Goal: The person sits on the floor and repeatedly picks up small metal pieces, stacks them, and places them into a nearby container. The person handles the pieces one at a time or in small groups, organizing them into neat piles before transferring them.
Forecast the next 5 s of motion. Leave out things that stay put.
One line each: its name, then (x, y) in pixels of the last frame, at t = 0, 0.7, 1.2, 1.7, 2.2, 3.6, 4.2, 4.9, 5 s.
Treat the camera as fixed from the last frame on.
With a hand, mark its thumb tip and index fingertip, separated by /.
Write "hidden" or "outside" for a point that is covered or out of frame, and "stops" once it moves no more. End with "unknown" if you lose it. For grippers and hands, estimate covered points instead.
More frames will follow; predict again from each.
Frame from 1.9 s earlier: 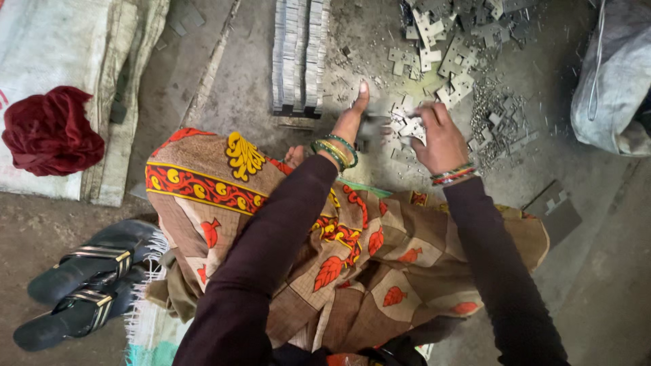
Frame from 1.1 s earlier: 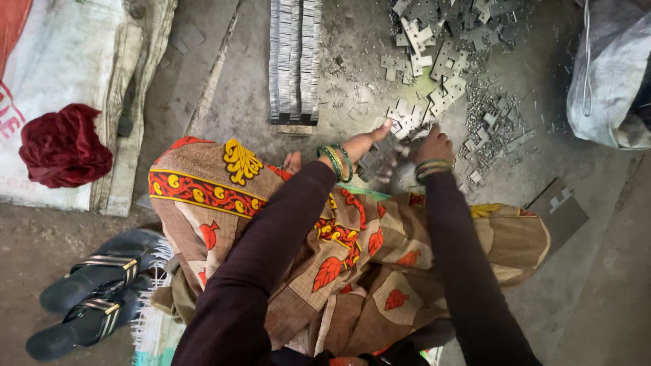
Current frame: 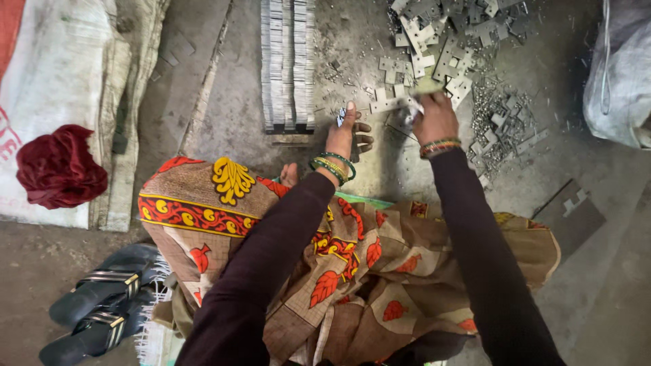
stack of notched metal plates: (345, 124) (371, 152) (363, 133) (358, 130) (365, 122) (353, 126) (373, 136) (372, 142) (377, 151)
left hand: (352, 106)/(363, 118) (371, 116)/(397, 139) (369, 110)/(370, 117) (364, 108)/(372, 122) (371, 106)/(381, 114) (362, 109)/(361, 116) (380, 113)/(387, 125) (380, 112)/(398, 130) (384, 117)/(406, 138)
right hand: (419, 117)/(419, 95) (415, 126)/(417, 105) (395, 149)/(407, 131) (446, 103)/(451, 98) (436, 79)/(458, 84) (415, 119)/(420, 104) (435, 151)/(432, 121) (449, 106)/(448, 102) (446, 107)/(443, 96)

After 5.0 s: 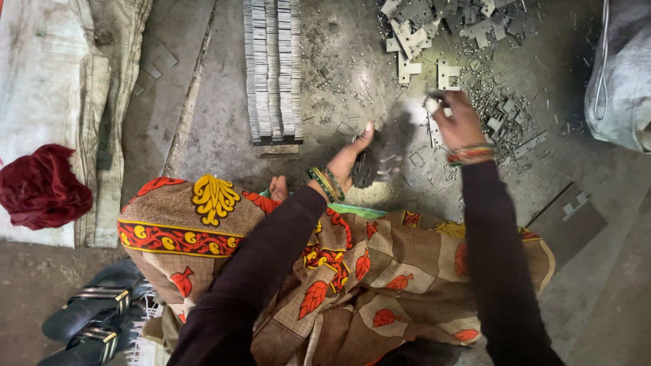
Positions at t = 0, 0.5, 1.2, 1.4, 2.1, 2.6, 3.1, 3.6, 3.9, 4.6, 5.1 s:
stack of notched metal plates: (363, 163) (373, 139) (346, 133) (341, 134) (340, 134) (340, 133) (348, 135) (346, 136) (342, 133) (321, 111) (303, 122)
E-shaped metal plate: (448, 76) (448, 76) (448, 76) (448, 76) (448, 76) (448, 76) (448, 76) (437, 86) (424, 107) hidden hidden
notched metal plate: (408, 69) (408, 69) (408, 69) (408, 69) (408, 69) (408, 69) (408, 69) (408, 69) (408, 69) (402, 81) (396, 142)
left hand: (367, 129)/(393, 147) (382, 151)/(363, 124) (354, 117)/(354, 125) (350, 117)/(352, 126) (348, 116)/(349, 124) (346, 114)/(349, 124) (342, 110)/(349, 117) (347, 111)/(355, 119) (341, 108)/(351, 118) (344, 101)/(315, 98) (305, 105)/(299, 103)
right hand: (436, 112)/(433, 100) (437, 123)/(460, 100) (430, 142)/(443, 124) (412, 151)/(430, 128) (414, 150)/(427, 111) (434, 130)/(453, 112) (406, 125)/(399, 123) (433, 96)/(446, 93) (419, 108)/(434, 108) (406, 88)/(410, 91) (406, 145)/(411, 143)

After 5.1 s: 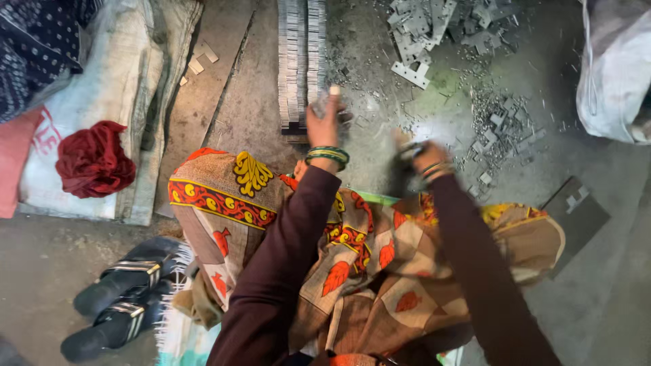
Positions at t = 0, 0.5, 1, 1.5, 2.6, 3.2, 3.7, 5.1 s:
stack of notched metal plates: (328, 112) (333, 126) (341, 114) (338, 111) (379, 127) (385, 139) (376, 135) (334, 128)
left hand: (331, 95)/(325, 98) (327, 100)/(331, 104) (348, 99)/(346, 103) (348, 100)/(346, 106) (385, 124)/(374, 118) (368, 152)/(370, 123) (352, 125)/(357, 103) (272, 111)/(270, 108)
right hand: (416, 151)/(420, 151) (364, 142)/(369, 134) (423, 136)/(439, 131) (424, 137)/(433, 132) (382, 148)/(393, 120) (381, 154)/(405, 128) (391, 151)/(390, 121) (337, 139)/(338, 127)

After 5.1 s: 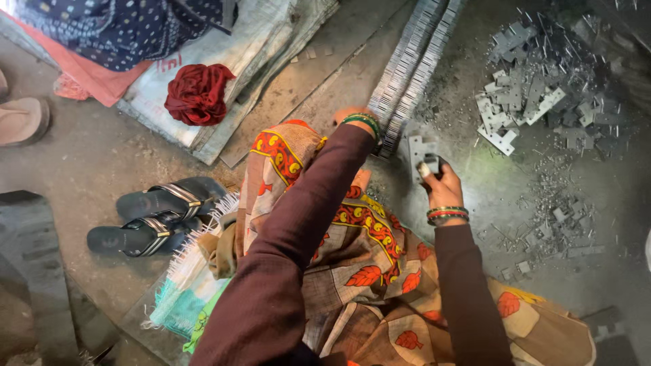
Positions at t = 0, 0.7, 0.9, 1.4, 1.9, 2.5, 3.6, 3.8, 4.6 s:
stack of notched metal plates: (423, 158) (428, 177) (429, 178) (422, 155) (381, 145) (388, 143) hidden hidden hidden
left hand: (372, 120)/(370, 116) (371, 119)/(366, 117) (365, 115)/(360, 116) (382, 134)/(362, 117) (363, 119)/(356, 106) (374, 170)/(377, 138) (370, 150)/(376, 122) (371, 150)/(374, 128) (370, 109)/(360, 107)
right hand: (422, 168)/(426, 158) (427, 188)/(431, 177) (429, 189)/(435, 176) (419, 174)/(433, 159) (395, 164)/(403, 142) (385, 179)/(394, 155) (392, 167)/(395, 147) (393, 174)/(394, 148) (424, 156)/(411, 138)

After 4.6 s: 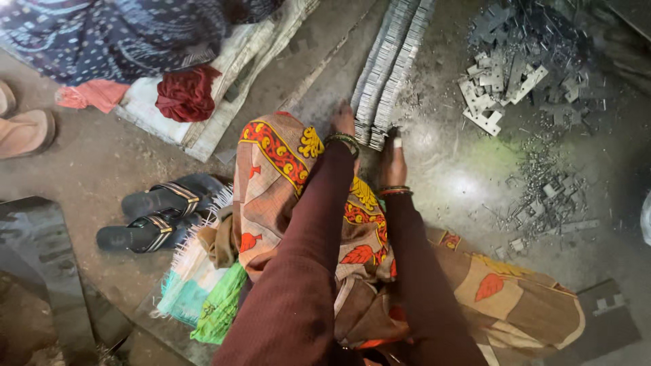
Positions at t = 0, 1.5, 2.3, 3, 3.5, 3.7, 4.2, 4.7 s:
notched metal plate with holes: (483, 121) (462, 139) hidden hidden hidden hidden hidden hidden
small bunch of metal plates: hidden hidden hidden (417, 126) (415, 150) (406, 150) (393, 157) (358, 132)
left hand: (348, 100)/(339, 101) (352, 136)/(318, 103) (422, 133)/(420, 125) (415, 139)/(420, 135) (427, 132)/(399, 145) (418, 138)/(409, 152) (353, 129)/(353, 117) (344, 103)/(346, 98)
right hand: (399, 138)/(386, 123) (442, 168)/(465, 146) (459, 133)/(481, 123) (468, 154)/(486, 133) (419, 162)/(424, 149) (413, 170)/(419, 154) (405, 171)/(403, 159) (383, 147)/(377, 130)

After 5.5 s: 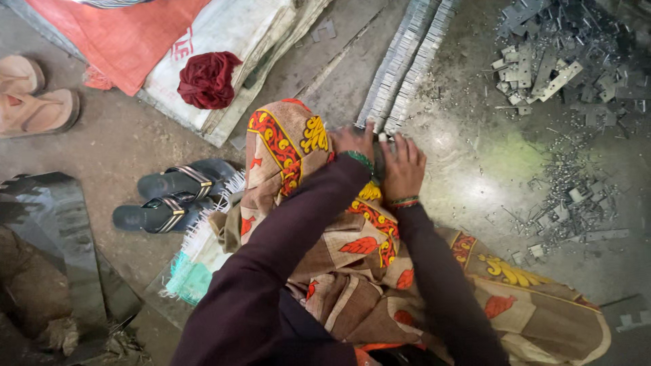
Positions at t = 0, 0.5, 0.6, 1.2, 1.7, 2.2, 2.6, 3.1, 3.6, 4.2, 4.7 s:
left hand: (366, 145)/(368, 123) (363, 146)/(370, 124) (364, 146)/(371, 123) (368, 150)/(365, 136) (364, 119)/(353, 111) (370, 102)/(363, 115) (371, 106)/(365, 114) (360, 126)/(343, 114) (392, 130)/(388, 89) (165, 297)/(159, 295) (152, 319)/(122, 337)
right hand: (385, 156)/(384, 140) (387, 164)/(384, 146) (388, 167)/(385, 146) (383, 165)/(381, 144) (404, 145)/(409, 124) (412, 150)/(404, 138) (401, 151)/(396, 135) (395, 141)/(412, 132) (396, 160)/(411, 145) (414, 178)/(426, 159) unknown

